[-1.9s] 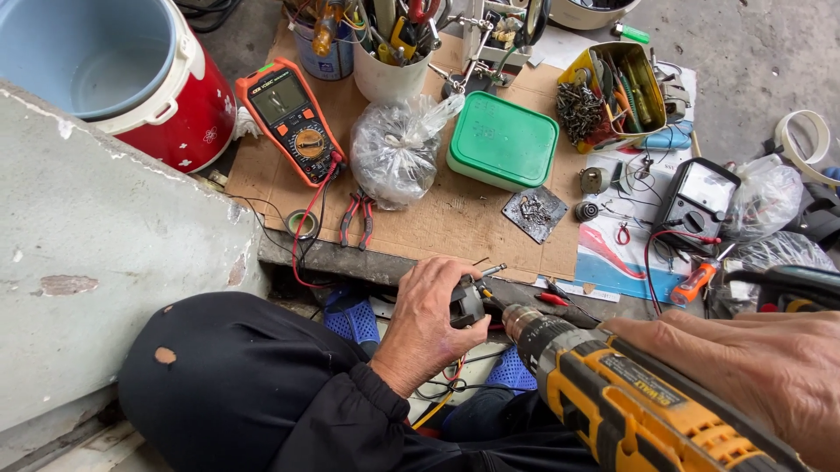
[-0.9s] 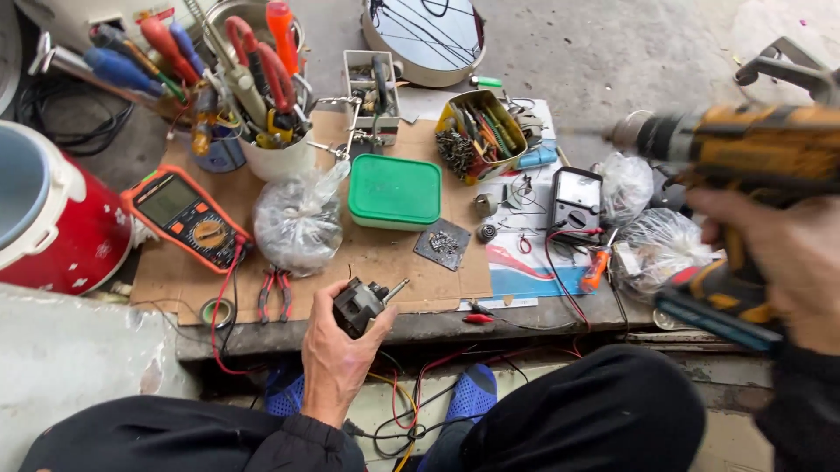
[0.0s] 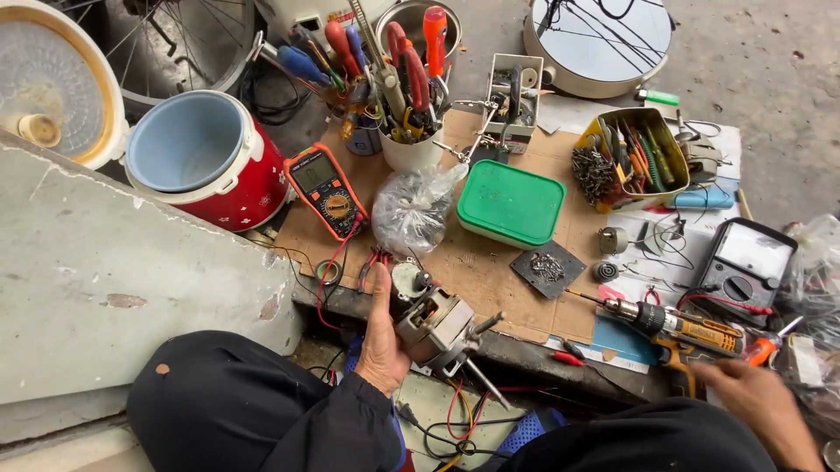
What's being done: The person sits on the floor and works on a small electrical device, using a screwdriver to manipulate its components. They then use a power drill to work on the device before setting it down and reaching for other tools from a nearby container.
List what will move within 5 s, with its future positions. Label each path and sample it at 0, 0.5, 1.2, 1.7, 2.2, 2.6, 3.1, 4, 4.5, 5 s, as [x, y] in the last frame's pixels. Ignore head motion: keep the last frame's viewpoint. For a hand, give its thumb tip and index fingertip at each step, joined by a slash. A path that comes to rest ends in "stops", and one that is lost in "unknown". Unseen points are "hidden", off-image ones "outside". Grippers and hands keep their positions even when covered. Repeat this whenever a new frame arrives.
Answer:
fan motor with round gearbox: [433, 325] [441, 350] [415, 356] [428, 362] [434, 363] [440, 363] [443, 366] [442, 337] [451, 312] [461, 302]
left hand: [376, 272]/[420, 273] [418, 296]/[448, 290] [424, 322]/[432, 299] [377, 294]/[432, 292] [385, 292]/[443, 295] [393, 294]/[447, 297] [399, 297]/[452, 299] [400, 286]/[425, 293] [419, 259]/[429, 266] [456, 258]/[456, 270]
right hand: [692, 362]/[709, 376] [487, 370]/[494, 320] [434, 355]/[439, 324] [510, 322]/[467, 312] [500, 326]/[469, 326] [496, 327]/[471, 325] [498, 328]/[473, 325] [505, 340]/[496, 331] [488, 361]/[487, 367] [469, 367]/[477, 377]

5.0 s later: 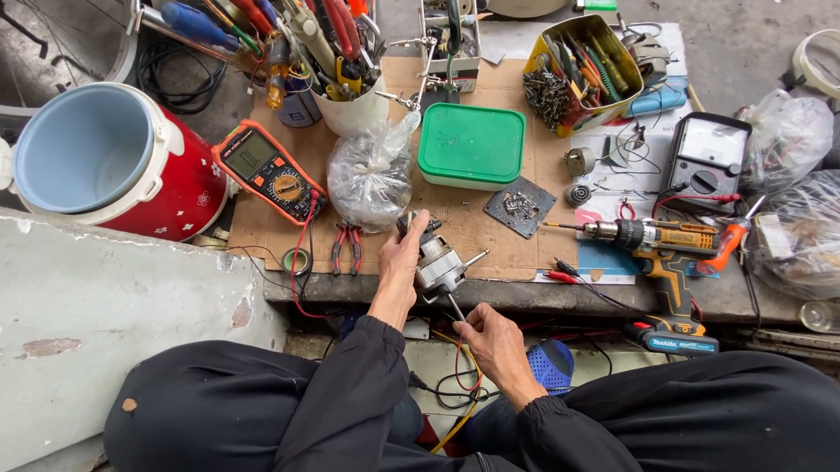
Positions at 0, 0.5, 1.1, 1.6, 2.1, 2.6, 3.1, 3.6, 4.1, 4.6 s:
fan motor with round gearbox: [437, 262] [426, 256] [416, 260] [415, 255] [414, 255] [416, 254] [422, 255] [426, 262] stops
left hand: [422, 216]/[425, 230] [400, 268]/[407, 264] [411, 271]/[397, 266] [413, 268]/[399, 260] [410, 264]/[388, 264] [410, 268]/[395, 265] [402, 309]/[418, 305] [450, 306]/[462, 303] [454, 309]/[452, 314] [408, 309]/[410, 306]
right hand: [459, 326]/[469, 334] [464, 314]/[452, 320] [454, 320]/[449, 324] [457, 319]/[451, 323] [460, 316]/[447, 328] [464, 314]/[455, 326] [478, 310]/[455, 335] [500, 303]/[476, 311] [494, 303]/[472, 310] [460, 296]/[461, 284]

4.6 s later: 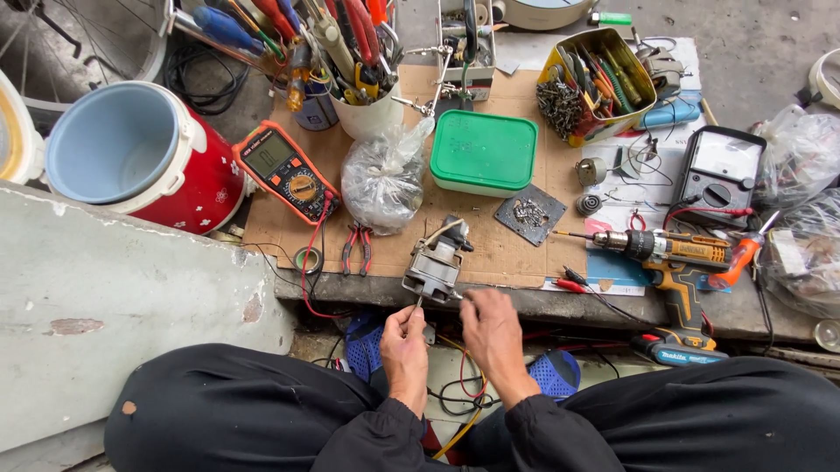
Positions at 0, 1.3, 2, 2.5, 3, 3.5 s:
fan motor with round gearbox: [436, 266] [395, 261] [415, 273] [407, 277] [431, 252] [441, 257]
left hand: [415, 314]/[417, 312] [343, 269]/[358, 268] [353, 278]/[366, 278] [352, 300]/[348, 294] [438, 275]/[409, 217] [435, 291]/[425, 230]
right hand: [467, 302]/[468, 290] [392, 311]/[400, 307] [406, 326]/[405, 325] [453, 305]/[450, 303] [602, 121]/[631, 46] [596, 195]/[601, 169]

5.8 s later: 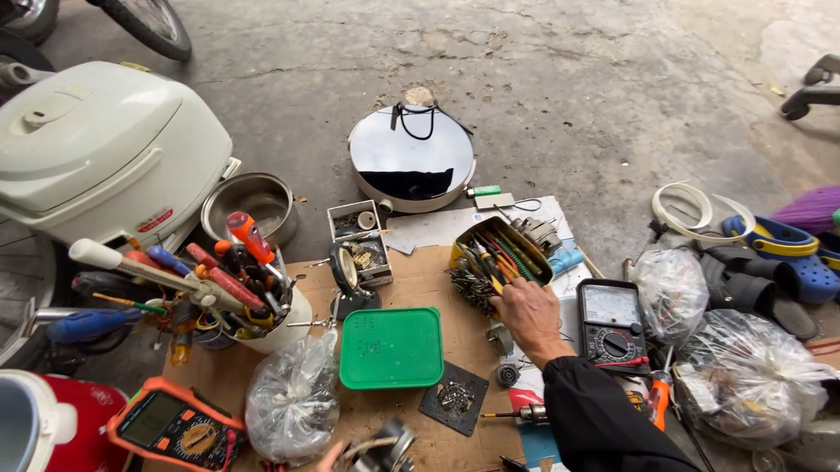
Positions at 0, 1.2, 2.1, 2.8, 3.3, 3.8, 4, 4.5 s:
fan motor with round gearbox: [381, 450] [424, 222] [407, 270] stops
yellow tin of small tools: [501, 264] [500, 253] [490, 278] [493, 289] stops
left hand: [349, 437]/[331, 420] [439, 246]/[396, 238] [300, 455]/[328, 456] outside/[266, 450] outside/[294, 423] [289, 467]/[293, 423] [289, 471]/[292, 431] outside/[288, 431]
right hand: [491, 301]/[509, 304] [497, 298]/[509, 304] [502, 296]/[519, 318] [478, 393]/[480, 386] [466, 373]/[471, 362] [479, 371]/[484, 361] [484, 373]/[490, 363] [482, 374]/[488, 373]

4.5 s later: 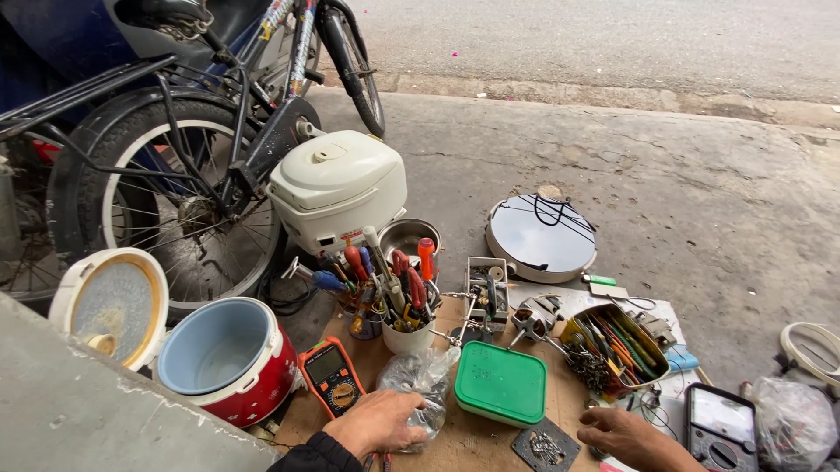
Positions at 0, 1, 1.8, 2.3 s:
left hand: [418, 435]/[420, 408] [422, 427]/[426, 405] [419, 427]/[422, 405] [406, 408]/[421, 402]

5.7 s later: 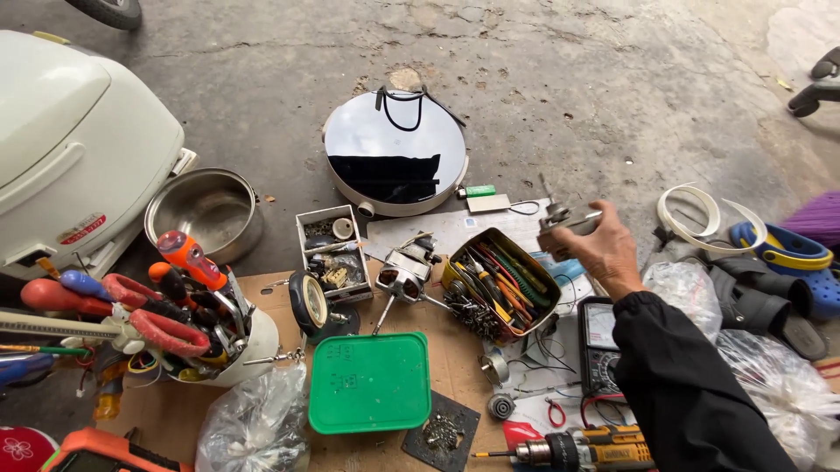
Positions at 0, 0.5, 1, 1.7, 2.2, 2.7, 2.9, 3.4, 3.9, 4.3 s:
gray metal fan motor: [564, 229] [505, 413] outside outside outside outside outside outside outside outside
right hand: [550, 231]/[587, 205] [529, 442]/[561, 352] outside outside outside outside outside outside outside outside

